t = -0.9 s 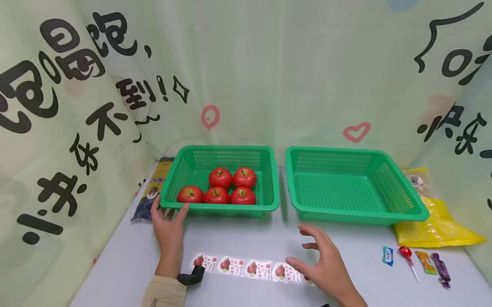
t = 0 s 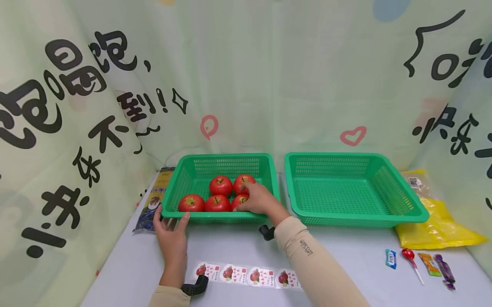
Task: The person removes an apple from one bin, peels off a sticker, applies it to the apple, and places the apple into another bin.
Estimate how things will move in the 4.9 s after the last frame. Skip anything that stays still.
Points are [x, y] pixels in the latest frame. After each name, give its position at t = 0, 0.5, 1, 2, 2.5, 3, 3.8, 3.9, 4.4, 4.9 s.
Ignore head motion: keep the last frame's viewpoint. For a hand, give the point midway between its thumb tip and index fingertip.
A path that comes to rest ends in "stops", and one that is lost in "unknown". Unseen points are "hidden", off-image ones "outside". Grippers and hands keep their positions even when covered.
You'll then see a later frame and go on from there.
red apple: [241, 204] [242, 202] [239, 194] [274, 231] [266, 240] [266, 238] stops
left hand: [182, 207] [182, 207] [182, 207] [181, 206] [177, 207] [193, 229] [215, 254] stops
right hand: [244, 198] [243, 199] [240, 191] [274, 228] [268, 235] [268, 232] [249, 255] [240, 263] [227, 272] [228, 272]

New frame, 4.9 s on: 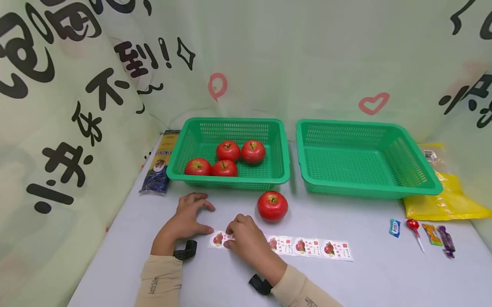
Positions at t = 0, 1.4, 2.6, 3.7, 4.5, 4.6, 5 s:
white fruit sticker: [221, 240] [224, 238] [282, 223] stops
left hand: [221, 219] [220, 219] [256, 216] [271, 217] [270, 216] [269, 215] [273, 205]
right hand: [235, 237] [234, 240] [279, 223] [284, 219] [284, 214] [285, 212] [283, 207]

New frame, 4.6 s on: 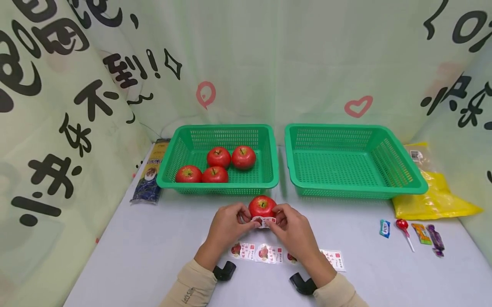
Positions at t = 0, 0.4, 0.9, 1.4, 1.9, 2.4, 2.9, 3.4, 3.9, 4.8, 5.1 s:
red apple: [262, 210] [263, 212] [263, 217] [262, 218] [262, 219] [261, 220] [261, 220] [261, 221] [262, 222] [263, 222] [276, 222]
white fruit sticker: [264, 222] [263, 223] [263, 229] [263, 229] [262, 232] [261, 233] [261, 230] [262, 231] [262, 231] [264, 233] [278, 231]
left hand: [260, 220] [264, 210] [263, 215] [263, 218] [263, 217] [264, 215] [263, 219] [264, 222] [265, 222] [265, 219] [273, 219]

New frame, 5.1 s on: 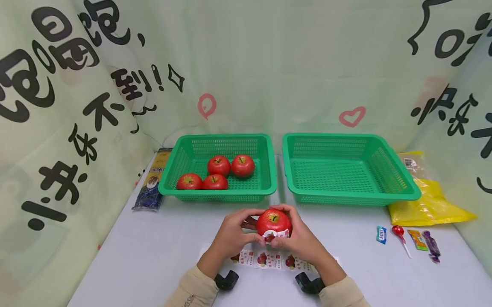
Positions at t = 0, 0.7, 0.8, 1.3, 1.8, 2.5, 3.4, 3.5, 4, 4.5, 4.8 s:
red apple: [274, 226] [340, 177] [338, 160] [305, 149] [303, 159] stops
white fruit sticker: [275, 235] [337, 186] [334, 168] [303, 152] [301, 164] stops
left hand: [271, 224] [301, 185] [302, 180] [305, 179] [305, 180] [305, 180] [228, 193] [198, 191] [181, 188] stops
right hand: [276, 220] [336, 170] [334, 154] [307, 143] [303, 155] [307, 146] [297, 206] [293, 210] [287, 214] [259, 174] [241, 147]

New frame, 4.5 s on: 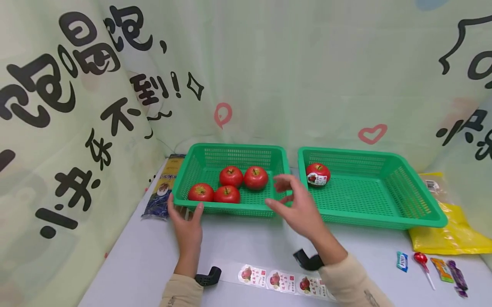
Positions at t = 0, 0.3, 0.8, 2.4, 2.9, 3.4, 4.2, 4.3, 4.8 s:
red apple: [256, 178] [256, 178] [254, 178] [278, 234] stops
left hand: [194, 198] [194, 197] [195, 197] [191, 198] [227, 219] [246, 251] [250, 256] stops
right hand: [276, 188] [256, 158] [256, 175] [281, 228] [282, 229] [293, 235] [272, 276] stops

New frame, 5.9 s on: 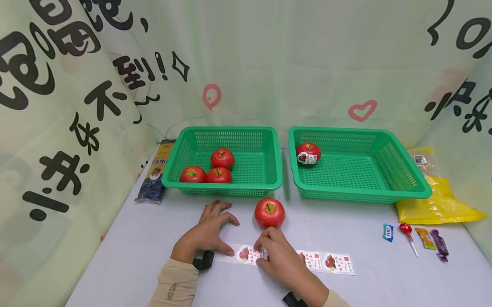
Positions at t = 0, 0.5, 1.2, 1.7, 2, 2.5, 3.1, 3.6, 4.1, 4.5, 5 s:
red apple: [270, 214] [270, 214] [270, 214] [270, 214] [270, 214] [270, 214] [269, 212] [269, 214] [267, 220] [265, 222] [264, 225]
white fruit sticker: [249, 254] [248, 255] [258, 246] [269, 232] [272, 230] [270, 226] [271, 224] [271, 226] [267, 232] [265, 234] [266, 238]
left hand: [243, 236] [243, 237] [243, 237] [266, 233] [269, 231] [266, 224] [264, 220] [268, 213] [265, 217] [266, 224] [268, 225]
right hand: [264, 254] [263, 255] [266, 242] [278, 231] [280, 230] [283, 222] [285, 216] [282, 217] [282, 223] [279, 225] [278, 227]

